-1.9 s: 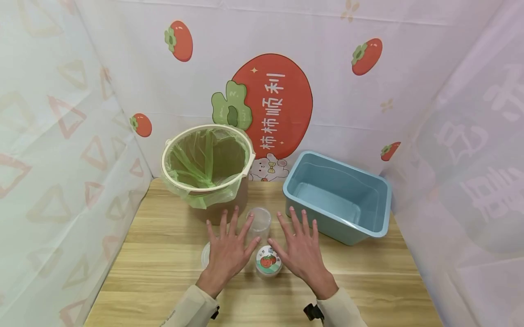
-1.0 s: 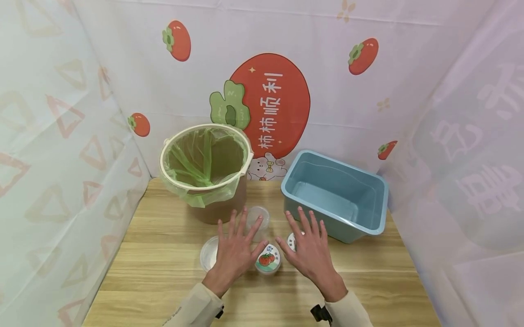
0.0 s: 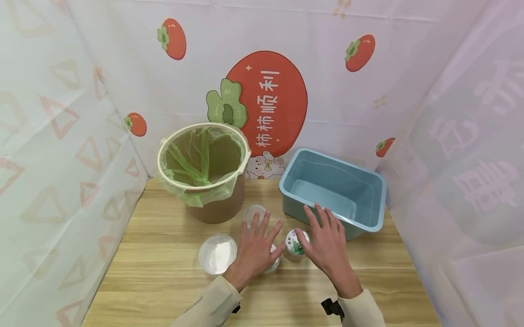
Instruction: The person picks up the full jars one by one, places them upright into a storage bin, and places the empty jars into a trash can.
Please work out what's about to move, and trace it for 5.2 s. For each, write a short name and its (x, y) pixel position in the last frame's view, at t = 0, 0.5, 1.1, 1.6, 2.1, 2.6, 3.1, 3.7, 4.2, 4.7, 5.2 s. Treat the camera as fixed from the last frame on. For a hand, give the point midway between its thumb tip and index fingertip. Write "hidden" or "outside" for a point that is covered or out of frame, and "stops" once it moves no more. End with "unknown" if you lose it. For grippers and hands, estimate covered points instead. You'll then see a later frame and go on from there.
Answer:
small jar with white and green label: (296, 243) (296, 243) (296, 243) (296, 243) (296, 243) (296, 243) (303, 242) (308, 241) (316, 232) (323, 219) (329, 205)
left hand: (283, 235) (294, 237) (307, 239) (313, 242) (316, 246) (314, 249) (311, 248) (319, 243) (326, 234) (336, 222) (341, 207)
right hand: (302, 220) (315, 219) (336, 220) (348, 218) (352, 218) (353, 219) stops

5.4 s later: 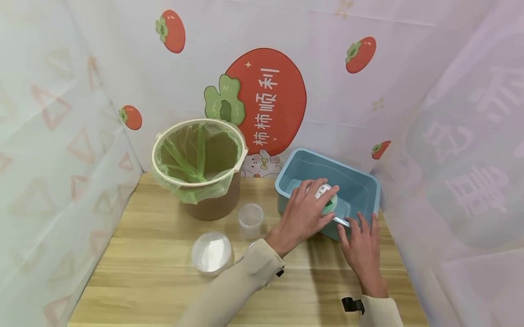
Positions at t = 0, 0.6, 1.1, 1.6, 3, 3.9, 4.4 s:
small jar with white and green label: (324, 201) (324, 192) (326, 186) (322, 185) (314, 185) hidden hidden
left hand: (338, 203) (337, 194) (337, 188) (333, 188) (326, 192) (323, 198) (320, 197)

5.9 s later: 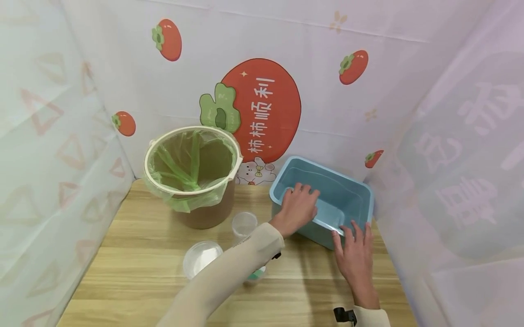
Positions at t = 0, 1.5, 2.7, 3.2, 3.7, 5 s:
small jar with red and teal label: (255, 271) (255, 271) (255, 271) (255, 271) (251, 260) (256, 241)
left hand: (317, 202) (267, 226) (205, 198) (174, 180) (179, 183) (178, 186)
right hand: (339, 232) (293, 222) (239, 238) (230, 252) (231, 263) (239, 243)

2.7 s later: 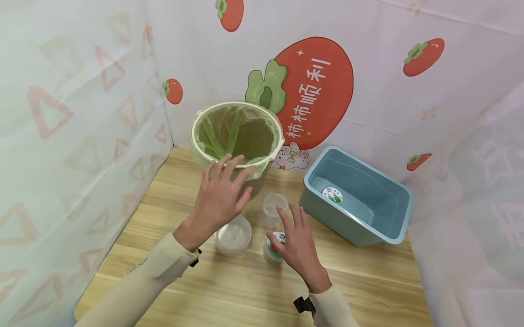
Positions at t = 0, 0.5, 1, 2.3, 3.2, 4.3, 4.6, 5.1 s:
small jar with red and teal label: (277, 246) (277, 246) (277, 244) (287, 227) (297, 170) (250, 140) (242, 144) (237, 150)
left hand: (251, 178) (222, 156) (223, 159) (222, 162) unknown
right hand: (274, 222) (263, 234) (262, 244) (277, 226) (289, 164) (241, 136) (233, 142) (229, 149)

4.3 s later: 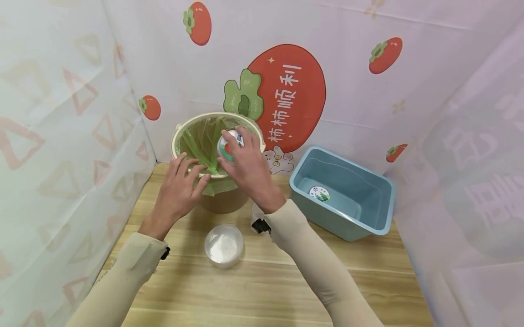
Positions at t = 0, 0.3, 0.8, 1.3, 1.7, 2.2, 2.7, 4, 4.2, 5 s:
small jar with red and teal label: (231, 148) (223, 152) (220, 159) hidden hidden hidden hidden hidden hidden hidden
tall clear plastic jar: (259, 214) (259, 214) (259, 214) (259, 214) (259, 214) (259, 214) (259, 214) (264, 215) (266, 212) (269, 207)
right hand: (220, 145) (213, 151) (210, 158) (216, 160) (230, 170) (252, 188) (255, 205) (256, 207) (257, 206) (262, 200)

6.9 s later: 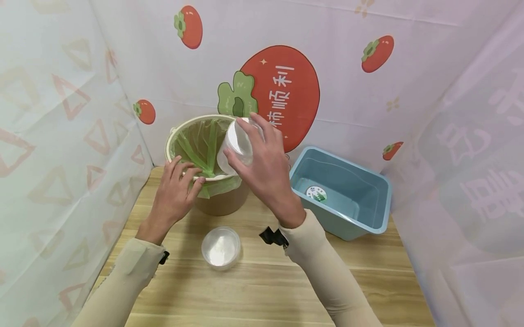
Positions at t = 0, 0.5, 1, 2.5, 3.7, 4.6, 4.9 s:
tall clear plastic jar: (237, 145) (220, 140) (216, 144) (209, 171) stops
right hand: (232, 135) (212, 128) (207, 136) (209, 166) (227, 212) (212, 244) (206, 249)

